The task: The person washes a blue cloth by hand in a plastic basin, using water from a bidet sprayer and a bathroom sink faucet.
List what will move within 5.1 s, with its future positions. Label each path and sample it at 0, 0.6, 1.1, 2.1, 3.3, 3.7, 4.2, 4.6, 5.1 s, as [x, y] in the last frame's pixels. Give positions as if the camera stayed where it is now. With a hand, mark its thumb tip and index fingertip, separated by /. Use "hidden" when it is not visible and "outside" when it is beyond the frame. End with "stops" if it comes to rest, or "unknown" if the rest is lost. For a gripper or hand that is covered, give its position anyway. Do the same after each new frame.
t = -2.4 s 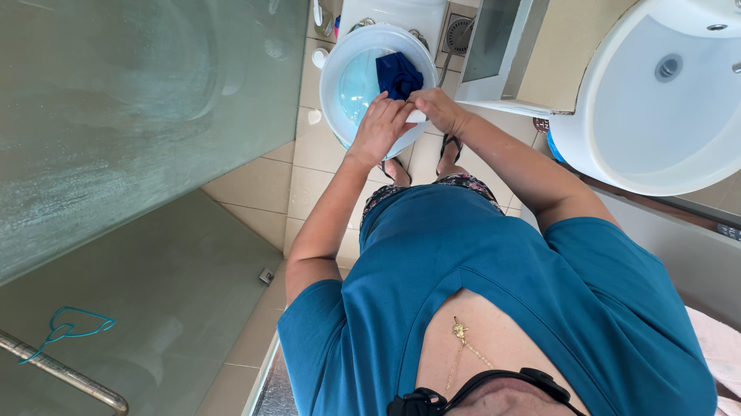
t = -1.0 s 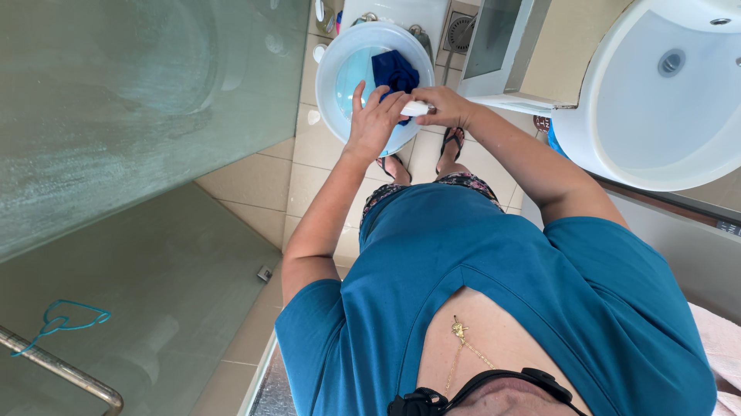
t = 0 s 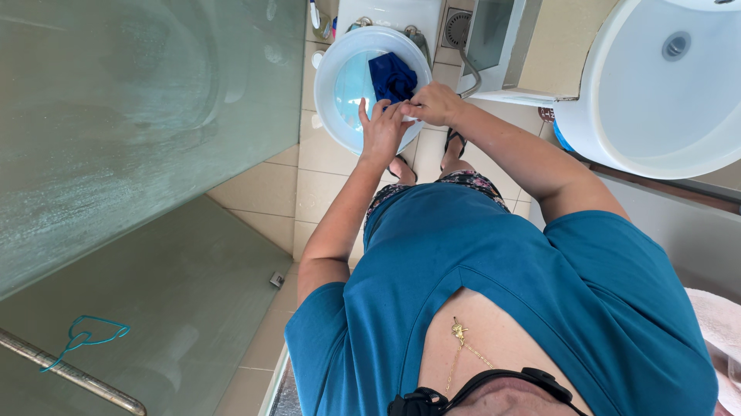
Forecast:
white bidet sprayer: [411, 114] [416, 95] [406, 84] [424, 75] [397, 103] [395, 108] [394, 120] [391, 120] [393, 102]
dark blue cloth: [393, 77] [393, 77] [393, 77] [386, 75] [355, 108] [355, 107] [356, 111] stops
left hand: [411, 123]/[406, 102] [411, 108]/[409, 89] [404, 100]/[395, 74] [383, 91]/[375, 93] [365, 108]/[355, 96] [374, 113]/[356, 105] [373, 122]/[358, 116] [375, 125]/[364, 119] [379, 126]/[367, 119]
right hand: [402, 112]/[417, 114] [399, 105]/[425, 100] [392, 88]/[422, 89] [408, 81]/[437, 80] [385, 107]/[410, 101] [382, 114]/[416, 106] [379, 130]/[412, 118] [377, 132]/[411, 117] [380, 111]/[414, 100]

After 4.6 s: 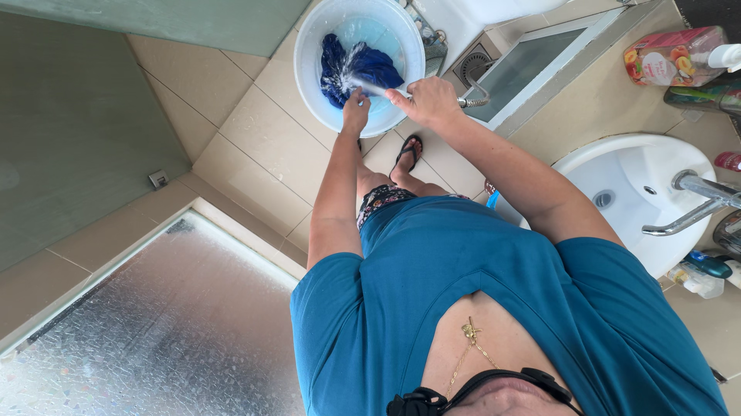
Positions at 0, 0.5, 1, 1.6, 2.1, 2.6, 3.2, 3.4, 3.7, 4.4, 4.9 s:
white bidet sprayer: [402, 95] [413, 79] [409, 82] [398, 92] [391, 104] [399, 93] [404, 91] [406, 88] [409, 79] [409, 84] [406, 85]
right hand: [387, 97]/[418, 105] [399, 79]/[428, 91] [394, 84]/[425, 94] [383, 94]/[415, 100] [377, 107]/[409, 112] [385, 96]/[417, 103] [390, 93]/[422, 99] [391, 90]/[424, 99] [395, 80]/[426, 93] [394, 84]/[427, 96] [391, 86]/[424, 98]

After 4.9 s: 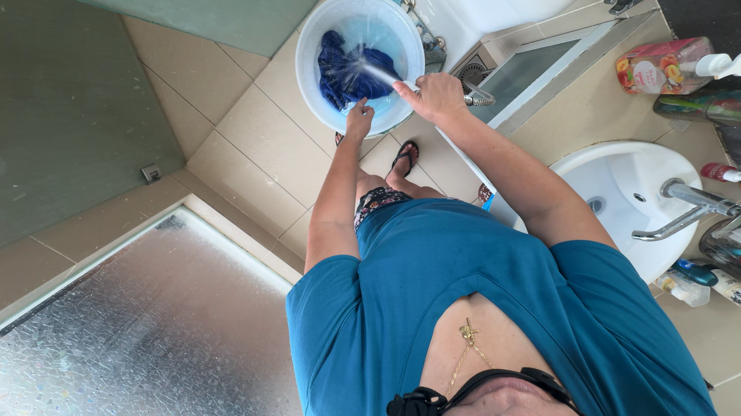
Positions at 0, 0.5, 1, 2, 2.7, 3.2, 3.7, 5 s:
white bidet sprayer: [409, 87] [403, 91] [401, 92] [400, 94] [397, 97] [406, 97] [410, 95] [417, 91]
right hand: [394, 87]/[425, 101] [389, 93]/[422, 103] [386, 95]/[418, 103] [386, 96]/[416, 104] [384, 101]/[416, 108] [391, 99]/[422, 105] [396, 96]/[428, 105] [401, 91]/[432, 102]

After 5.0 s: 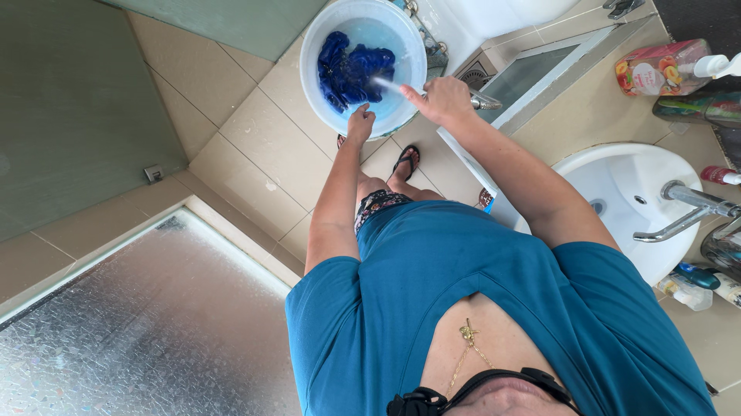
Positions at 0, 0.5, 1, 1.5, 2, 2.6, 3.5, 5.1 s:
white bidet sprayer: [417, 92] [405, 92] [416, 80] [417, 86] [497, 58] [598, 3] hidden outside
left hand: [376, 110]/[369, 97] [376, 110]/[369, 98] [375, 111]/[369, 99] [381, 99]/[376, 86] [384, 103]/[382, 90] [375, 103]/[375, 93] [381, 98]/[384, 89] [372, 167]/[366, 174]
right hand: [401, 92]/[432, 104] [390, 93]/[424, 106] [402, 77]/[429, 93] [401, 84]/[426, 97] [482, 68]/[496, 48] outside outside/[571, 3] [511, 316]/[517, 323]

